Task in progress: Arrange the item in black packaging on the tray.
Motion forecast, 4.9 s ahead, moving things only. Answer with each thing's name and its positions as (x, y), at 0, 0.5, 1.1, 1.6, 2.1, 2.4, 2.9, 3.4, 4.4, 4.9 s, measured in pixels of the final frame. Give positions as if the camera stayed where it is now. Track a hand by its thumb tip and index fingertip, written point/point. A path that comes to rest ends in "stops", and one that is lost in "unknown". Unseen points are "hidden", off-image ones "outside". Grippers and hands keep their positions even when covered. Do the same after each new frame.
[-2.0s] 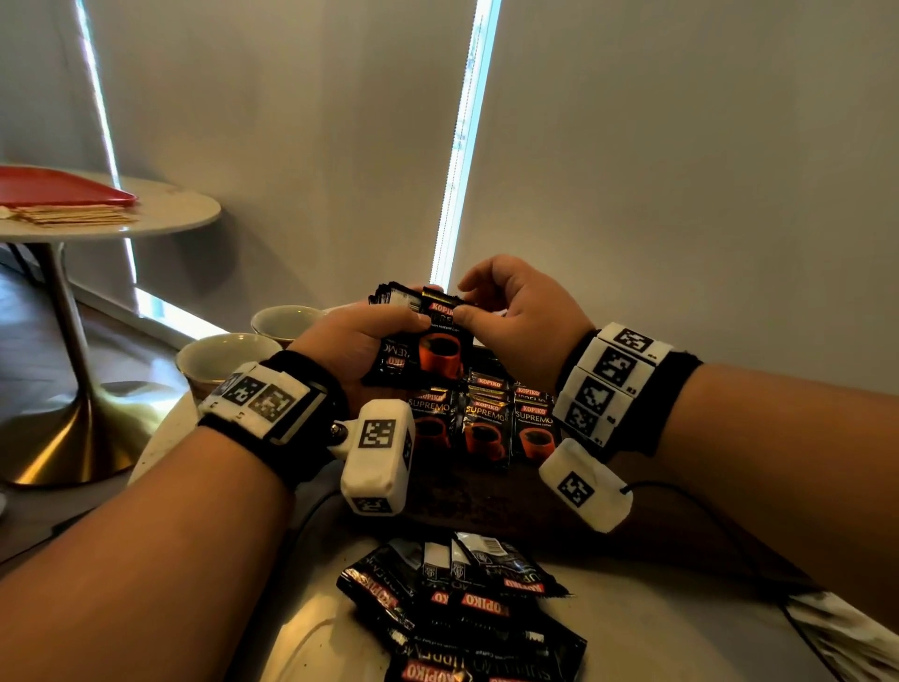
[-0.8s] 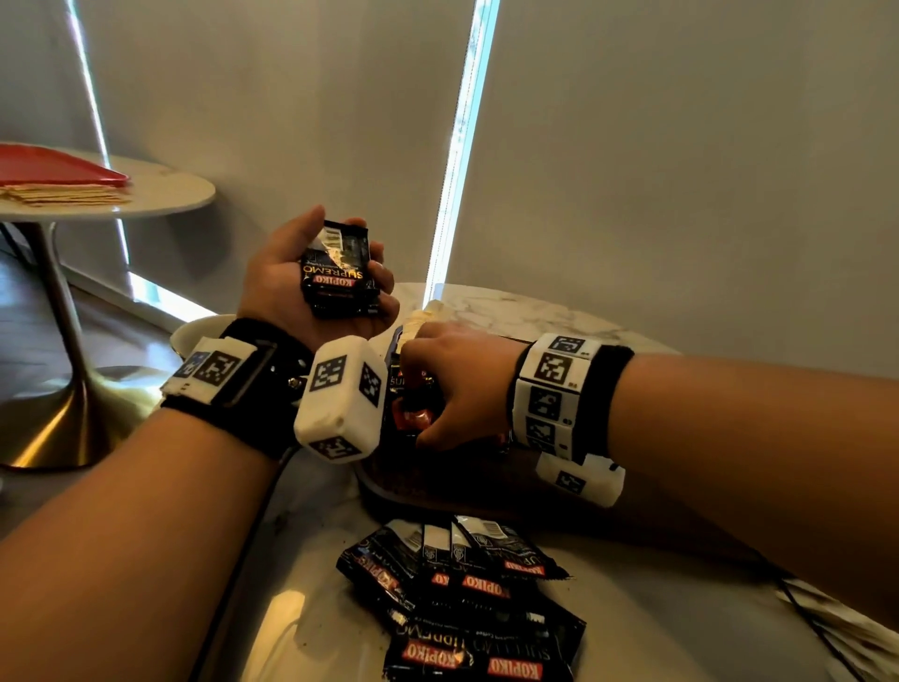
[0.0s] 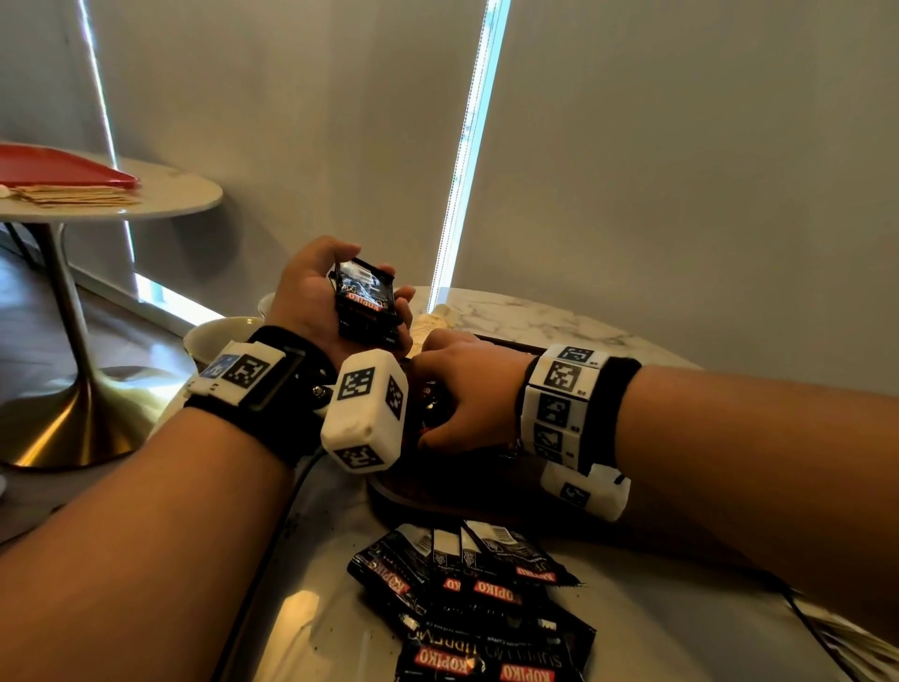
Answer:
stack of black Kopiko sachets: (365, 301) (388, 307) (404, 341) (406, 340) (408, 347) (403, 345) (376, 302) (377, 302) (408, 334) (398, 331)
black Kopiko coffee sachet: (428, 405) (441, 419) (441, 419) (441, 419) (441, 419) (441, 419) hidden hidden hidden hidden
black Kopiko coffee sachet: hidden hidden (440, 313) (466, 327) (470, 342) (471, 343) (458, 398) (446, 421) (452, 427) (452, 427)
black Kopiko coffee sachet: hidden hidden hidden hidden hidden hidden hidden hidden (430, 317) (476, 296)
left hand: (367, 249)/(403, 270) (383, 278)/(419, 273) (420, 312)/(431, 323) (451, 298)/(454, 312) (439, 325)/(443, 332) (442, 307)/(457, 325) (379, 245)/(406, 261) (372, 245)/(408, 263) (421, 302)/(426, 312) (432, 272)/(444, 292)
right hand: (412, 436)/(401, 383) (445, 380)/(450, 342) (461, 335)/(457, 323) (486, 290)/(486, 282) (463, 391)/(462, 327) (463, 381)/(469, 332) (452, 432)/(451, 377) (440, 457)/(431, 393) (455, 359)/(447, 323) (502, 275)/(502, 267)

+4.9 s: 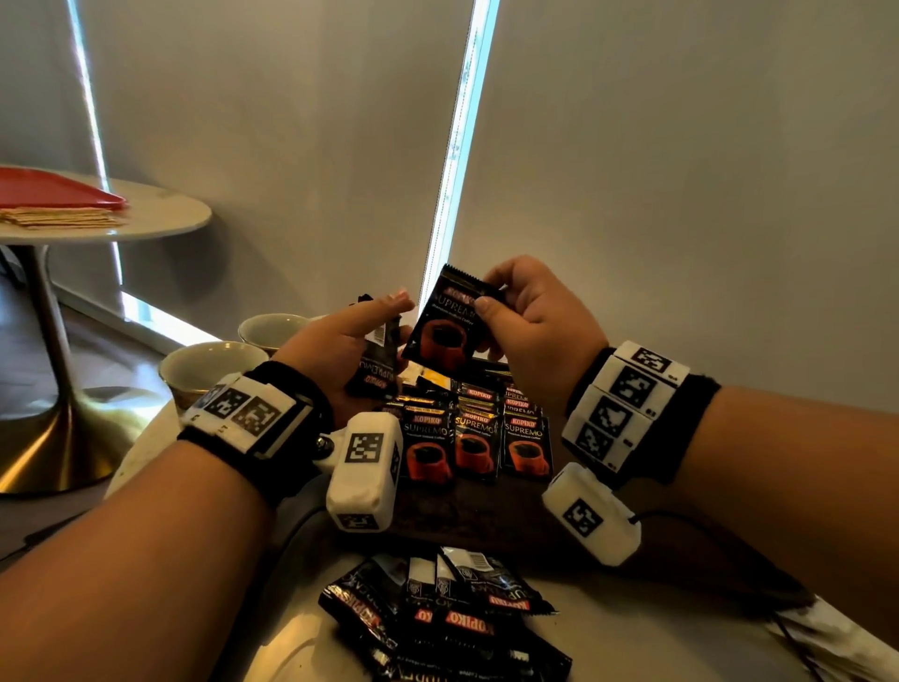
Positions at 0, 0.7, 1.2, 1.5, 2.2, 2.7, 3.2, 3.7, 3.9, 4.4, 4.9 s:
stack of black Kopiko sachets: (377, 354) (398, 376) (391, 360) (387, 358) (387, 358) (391, 356) (402, 377) (395, 378) (393, 365) (403, 379) (410, 382)
black Kopiko coffee sachet: (449, 322) (447, 359) (494, 381) (486, 438) (479, 448) stops
black Kopiko coffee sachet: hidden hidden hidden hidden hidden hidden (423, 364) (429, 351) (460, 346) (452, 370) (468, 378)
left hand: (409, 297)/(423, 315) (426, 347)/(450, 356) (414, 306)/(423, 326) (407, 301)/(421, 326) (403, 300)/(419, 325) (386, 323)/(425, 328) (417, 339)/(433, 345) (419, 321)/(436, 348) (421, 307)/(437, 335) (437, 346)/(444, 341) (449, 335)/(456, 355)
right hand: (478, 299)/(477, 292) (437, 414)/(446, 347) (484, 425)/(490, 368) (486, 483)/(478, 412) (477, 494)/(463, 422) (471, 445)/(474, 395) (454, 393)/(430, 364) (457, 357)/(430, 333) (478, 318)/(467, 313) (444, 419)/(457, 348) (455, 416)/(460, 356)

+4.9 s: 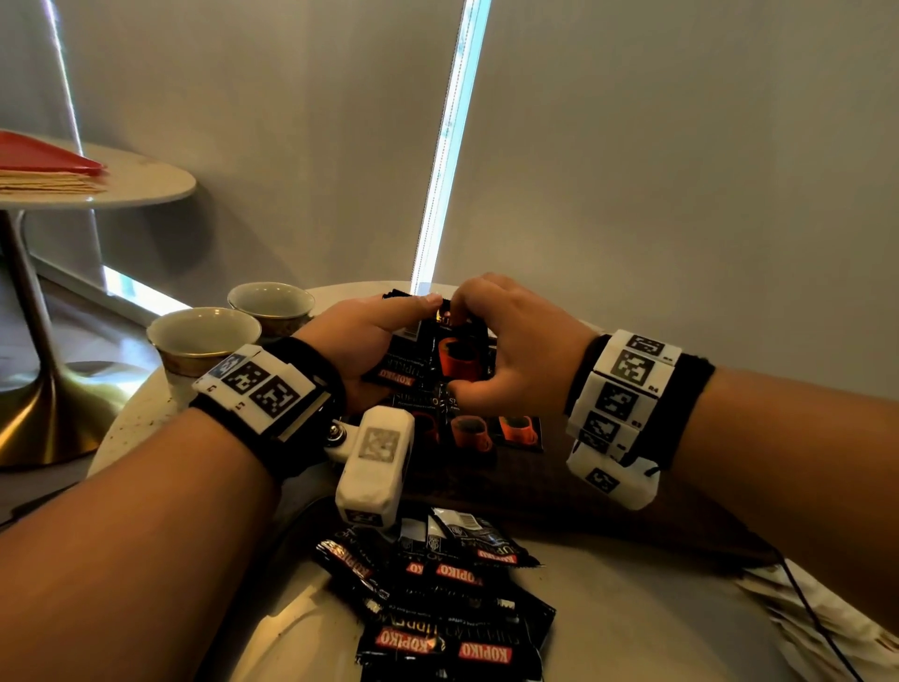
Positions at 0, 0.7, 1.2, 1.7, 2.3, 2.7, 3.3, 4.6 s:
black Kopiko coffee sachet: (461, 346) (529, 404) (518, 416) (518, 415) (517, 420) (517, 420) (517, 420) hidden
black Kopiko coffee sachet: hidden hidden hidden hidden (420, 333) (420, 332) (441, 324) (522, 415)
left hand: (442, 304)/(449, 325) (415, 284)/(428, 318) (412, 287)/(434, 318) (396, 298)/(434, 319) (407, 318)/(428, 314) (411, 319)/(424, 320) (438, 295)/(453, 306) (419, 279)/(421, 301)
right hand: (447, 382)/(453, 324) (529, 441)/(526, 393) (515, 451)/(507, 406) (519, 441)/(511, 398) (449, 378)/(444, 326) (439, 362)/(441, 349) (470, 302)/(474, 290) (523, 461)/(511, 405)

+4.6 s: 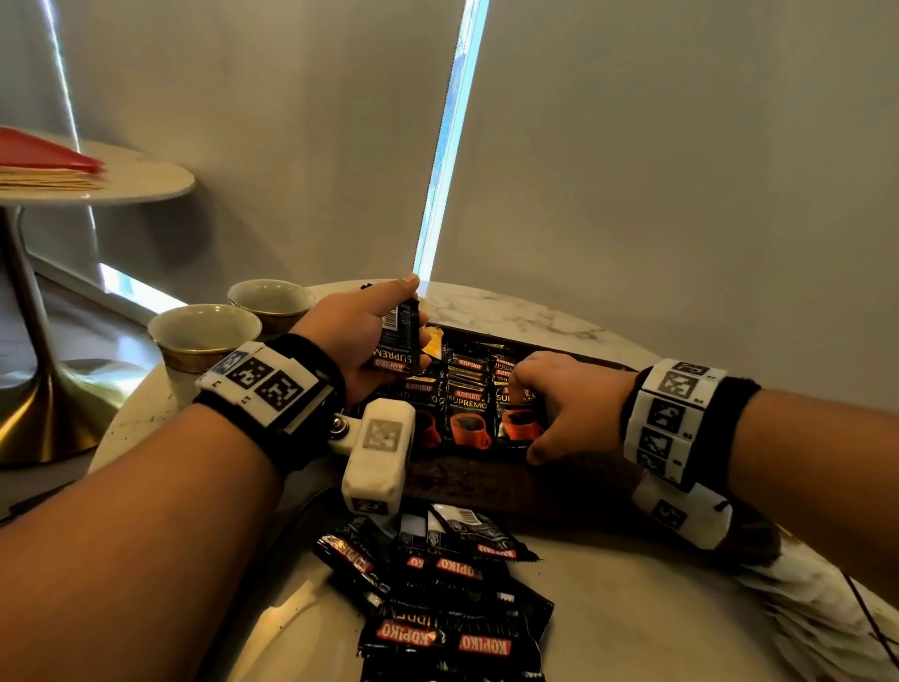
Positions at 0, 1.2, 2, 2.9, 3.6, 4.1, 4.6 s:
stack of black Kopiko sachets: (398, 335) (406, 336) (389, 350) (403, 364) hidden hidden hidden
black Kopiko coffee sachet: hidden hidden (427, 315) (457, 347) (476, 419) (470, 425) (472, 427)
left hand: (419, 277)/(421, 299) (398, 310)/(433, 303) (409, 307)/(425, 310) (446, 318)/(453, 323) (389, 281)/(418, 302) (387, 289)/(419, 306) (396, 310)/(418, 317)
right hand: (522, 458)/(510, 402) (454, 387)/(452, 340) (449, 327)/(446, 326) (448, 382)/(457, 340) (475, 460)/(466, 401) (468, 463)/(458, 405) (467, 434)/(463, 383)

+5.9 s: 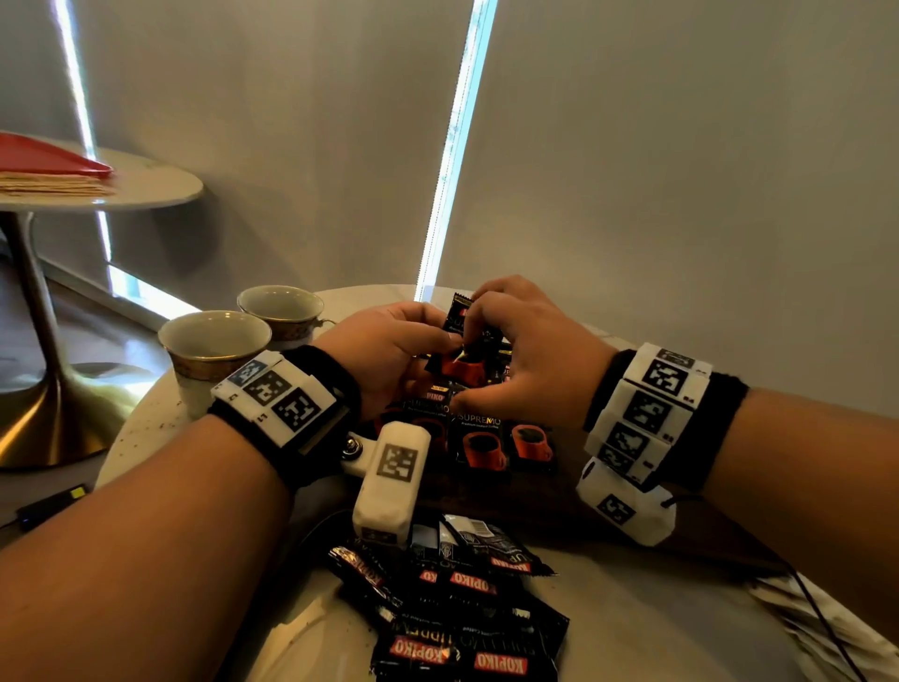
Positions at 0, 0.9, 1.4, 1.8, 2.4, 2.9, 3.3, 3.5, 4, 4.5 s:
black Kopiko coffee sachet: (468, 346) (537, 434) (535, 443) (540, 450) stops
bunch of black Kopiko sachets: hidden hidden hidden (481, 547) (465, 537) (492, 494) (517, 320) (494, 327) (458, 359) (416, 340)
left hand: (455, 344)/(456, 332) (444, 301)/(449, 322) (438, 297)/(444, 319) (429, 298)/(437, 320) (413, 288)/(424, 313) (409, 283)/(425, 312) (433, 260)/(474, 326) (458, 275)/(506, 346) (468, 335)/(495, 341) (431, 325)/(455, 324)
right hand: (452, 401)/(464, 343) (537, 473)/(528, 428) (540, 473)/(525, 430) (525, 422)/(515, 403) (448, 614)/(396, 528) (486, 523)/(436, 491) (536, 328)/(499, 296) (510, 331)/(487, 307) (446, 398)/(477, 305) outside/(511, 638)

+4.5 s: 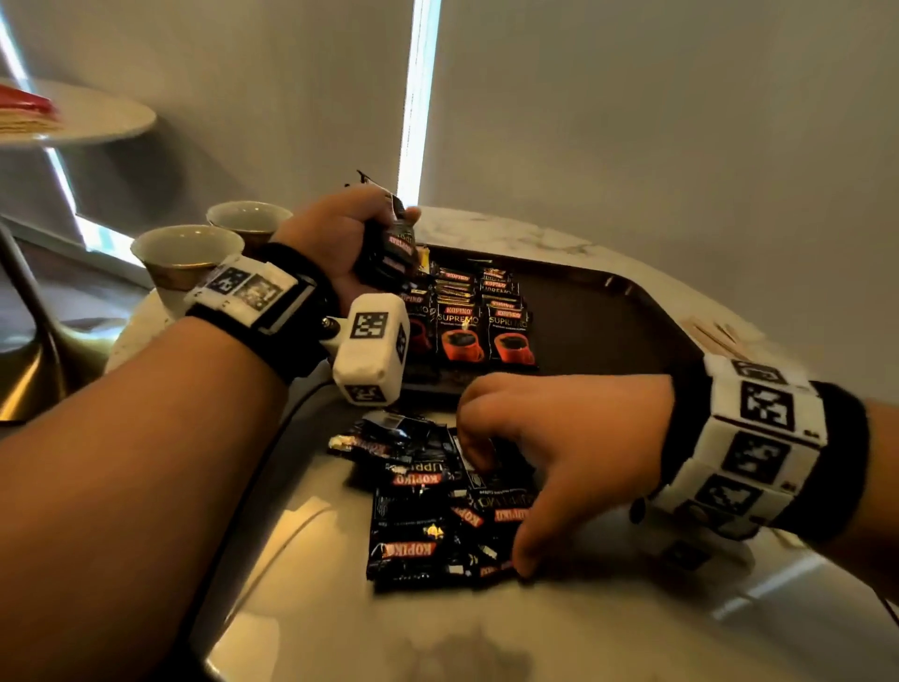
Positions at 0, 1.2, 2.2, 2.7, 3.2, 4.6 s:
bunch of black Kopiko sachets: (391, 245) (374, 246) (426, 245) (537, 302) (503, 318) (483, 300)
bunch of black Kopiko sachets: (499, 492) (512, 481) (562, 249) (609, 266) (544, 312) hidden
left hand: (400, 220)/(424, 219) (390, 215)/(399, 207) (489, 185)/(477, 187) (632, 226)/(615, 250) (560, 248)/(593, 274) (533, 267)/(553, 279)
right hand: (506, 579)/(483, 472) (511, 530)/(484, 450) (552, 229)/(546, 183) (623, 231)/(615, 208) (539, 272)/(556, 223) (519, 310)/(530, 276)

